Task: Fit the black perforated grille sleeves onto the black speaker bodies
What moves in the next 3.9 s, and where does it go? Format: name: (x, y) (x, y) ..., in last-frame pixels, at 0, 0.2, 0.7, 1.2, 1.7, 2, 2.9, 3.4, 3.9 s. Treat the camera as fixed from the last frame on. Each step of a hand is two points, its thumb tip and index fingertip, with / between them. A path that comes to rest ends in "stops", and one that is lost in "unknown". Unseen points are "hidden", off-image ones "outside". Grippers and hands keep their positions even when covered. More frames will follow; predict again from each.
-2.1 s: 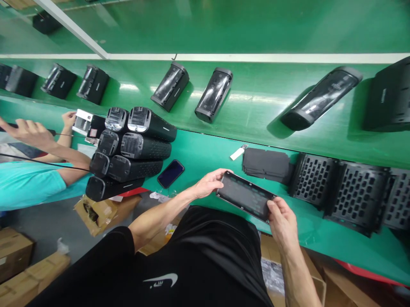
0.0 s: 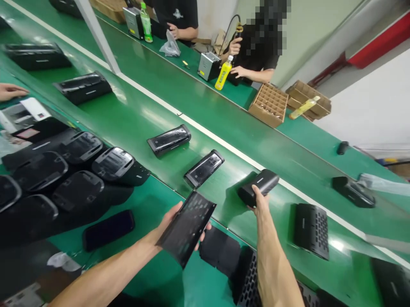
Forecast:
black perforated grille sleeve with fabric lining: (186, 228) (195, 216) (207, 234) (210, 233) (213, 231) outside outside outside outside
black speaker body: hidden hidden (224, 254) (223, 269) (233, 277) outside outside outside outside
left hand: (184, 199)/(210, 219) (184, 196)/(210, 214) (202, 222)/(226, 234) (206, 250)/(228, 254) (214, 269)/(217, 228) (196, 301)/(221, 234) outside outside (174, 301)/(175, 286)

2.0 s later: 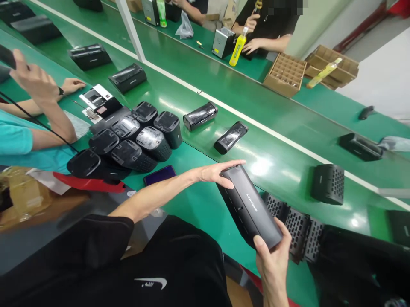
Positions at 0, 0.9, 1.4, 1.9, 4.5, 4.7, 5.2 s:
black perforated grille sleeve with fabric lining: (234, 211) (215, 245) (218, 248) (216, 236) (303, 164) stops
black speaker body: (252, 206) (220, 231) (225, 236) (217, 233) (297, 165) stops
black perforated grille sleeve: (294, 230) (294, 230) (294, 230) (294, 230) (299, 233) (223, 209) (220, 207)
left hand: (233, 188)/(244, 162) (214, 237)/(222, 218) (206, 227)/(211, 210) (213, 207)/(211, 206) (231, 225)/(243, 211) (219, 187)/(220, 186) (228, 185)/(226, 186)
right hand: (257, 235)/(275, 221) (248, 238)/(246, 219) (238, 261)/(244, 240) (238, 235)/(231, 233) (286, 247)/(283, 256) (239, 220)/(237, 225) (232, 187)/(233, 191)

